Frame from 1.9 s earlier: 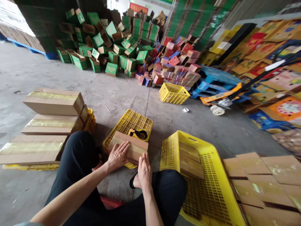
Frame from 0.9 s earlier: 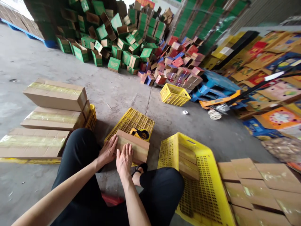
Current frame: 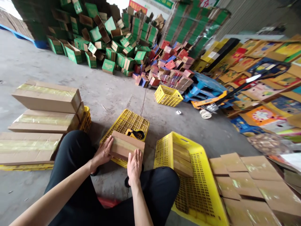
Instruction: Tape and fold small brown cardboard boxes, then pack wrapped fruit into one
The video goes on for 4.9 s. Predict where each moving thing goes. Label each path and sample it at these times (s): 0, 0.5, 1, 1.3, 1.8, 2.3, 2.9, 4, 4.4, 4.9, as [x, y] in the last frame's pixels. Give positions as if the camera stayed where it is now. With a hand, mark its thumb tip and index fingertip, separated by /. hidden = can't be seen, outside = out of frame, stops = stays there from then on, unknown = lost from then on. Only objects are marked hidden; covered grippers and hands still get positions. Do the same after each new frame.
small taped brown cardboard box: [127, 147] [127, 146] [127, 147] [127, 148] [122, 140] [133, 143] [134, 143] [134, 136] stops
left hand: [111, 153]/[113, 138] [115, 151]/[112, 137] [113, 152]/[109, 138] [113, 151]/[109, 136] [126, 151]/[130, 133] [137, 160]/[145, 142] [123, 153]/[131, 138] [125, 148]/[129, 139] stops
right hand: [130, 153]/[135, 149] [110, 144]/[111, 136] [129, 149]/[131, 143] [140, 155]/[142, 148] [137, 148]/[134, 143] [148, 149]/[142, 140] [142, 149]/[145, 140] [129, 141]/[127, 134] [129, 136]/[127, 130] [127, 135]/[124, 130]

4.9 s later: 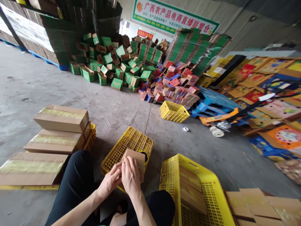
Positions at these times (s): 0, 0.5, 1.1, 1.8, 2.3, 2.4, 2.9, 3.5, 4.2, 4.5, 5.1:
left hand: [122, 175]/[126, 166] [123, 178]/[127, 168] [128, 180]/[128, 165] [137, 185]/[138, 164] [139, 183]/[143, 163] [139, 184]/[143, 164] [139, 185]/[143, 170] [130, 185]/[135, 173] [125, 184]/[131, 170] [127, 173]/[133, 161] [133, 177]/[134, 159]
right hand: [125, 163]/[123, 157] [128, 172]/[124, 163] [134, 168]/[133, 160] [143, 172]/[141, 162] [142, 183]/[142, 172] [142, 185]/[142, 174] [145, 172]/[143, 163] [135, 177]/[139, 165] [125, 174]/[134, 160] [130, 170]/[132, 159] [133, 175]/[142, 163]

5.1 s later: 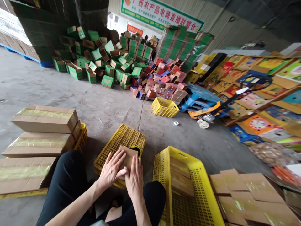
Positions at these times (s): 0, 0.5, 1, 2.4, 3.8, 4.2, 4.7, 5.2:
small taped brown cardboard box: [127, 161] [126, 160] [126, 161] [120, 170] [123, 169] stops
left hand: [126, 170]/[126, 154] [126, 174]/[128, 161] [123, 169]/[126, 166] [129, 190]/[132, 174] [108, 167]/[110, 158] [110, 169]/[110, 159] [118, 178]/[118, 163] [109, 175]/[112, 164]
right hand: [126, 168]/[134, 157] [123, 170]/[127, 157] [123, 172]/[133, 159] unknown

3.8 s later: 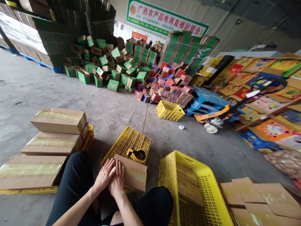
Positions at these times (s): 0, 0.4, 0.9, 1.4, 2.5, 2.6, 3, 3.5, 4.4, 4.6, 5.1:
left hand: [113, 169]/[115, 161] [116, 171]/[115, 161] [124, 181]/[123, 166] [115, 178]/[117, 167] [108, 182]/[112, 171] [108, 183]/[113, 172] [108, 182]/[113, 170] [111, 176]/[120, 163] [120, 181]/[120, 165] [120, 183]/[124, 168] [119, 184]/[123, 168]
right hand: [110, 173]/[112, 161] [124, 176]/[131, 166] [129, 179]/[137, 170] [126, 179]/[132, 169] [106, 170]/[111, 161] [104, 169]/[110, 159] [108, 169]/[113, 160] [118, 177]/[121, 166] [131, 182]/[139, 173] [126, 182]/[131, 172] [126, 180]/[128, 170]

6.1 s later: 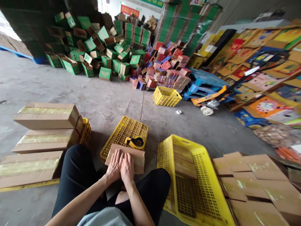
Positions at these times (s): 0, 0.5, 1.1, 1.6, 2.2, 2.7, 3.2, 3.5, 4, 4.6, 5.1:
small taped brown cardboard box: [125, 159] [126, 159] [126, 160] [126, 158] [119, 151] [128, 158] [131, 158] stops
left hand: [123, 166]/[124, 153] [120, 168]/[119, 155] [123, 175]/[124, 160] [110, 164]/[107, 154] [121, 164]/[119, 144] [134, 183]/[138, 161] [129, 177]/[136, 161] [122, 173]/[126, 158] [122, 173]/[126, 159] [127, 171]/[132, 158] [132, 170]/[133, 154]
right hand: [124, 161]/[124, 153] [138, 163]/[140, 155] [124, 170]/[126, 160] [133, 166]/[140, 157] [133, 160]/[134, 154] [139, 163]/[134, 156] [137, 165]/[141, 154] [133, 167]/[140, 154] [123, 172]/[127, 159] [129, 171]/[132, 159] [131, 160]/[135, 150]

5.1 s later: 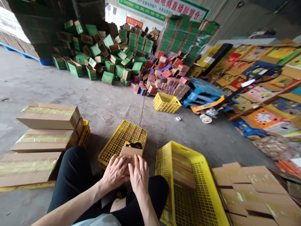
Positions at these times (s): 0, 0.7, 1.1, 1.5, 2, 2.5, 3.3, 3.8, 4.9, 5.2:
left hand: [130, 175]/[131, 159] [126, 171]/[130, 158] [126, 174]/[127, 159] [124, 174]/[125, 160] [122, 174]/[124, 162] [131, 177]/[131, 158] [123, 176]/[129, 166] [121, 174]/[127, 166] [122, 174]/[126, 163] [125, 166]/[129, 156]
right hand: [129, 165]/[134, 155] [124, 171]/[129, 160] [129, 172]/[132, 162] [125, 164]/[130, 155] [121, 164]/[124, 154] [129, 170]/[138, 156] [132, 174]/[134, 164] [128, 174]/[131, 164] [121, 168]/[123, 158] [124, 167]/[129, 157]

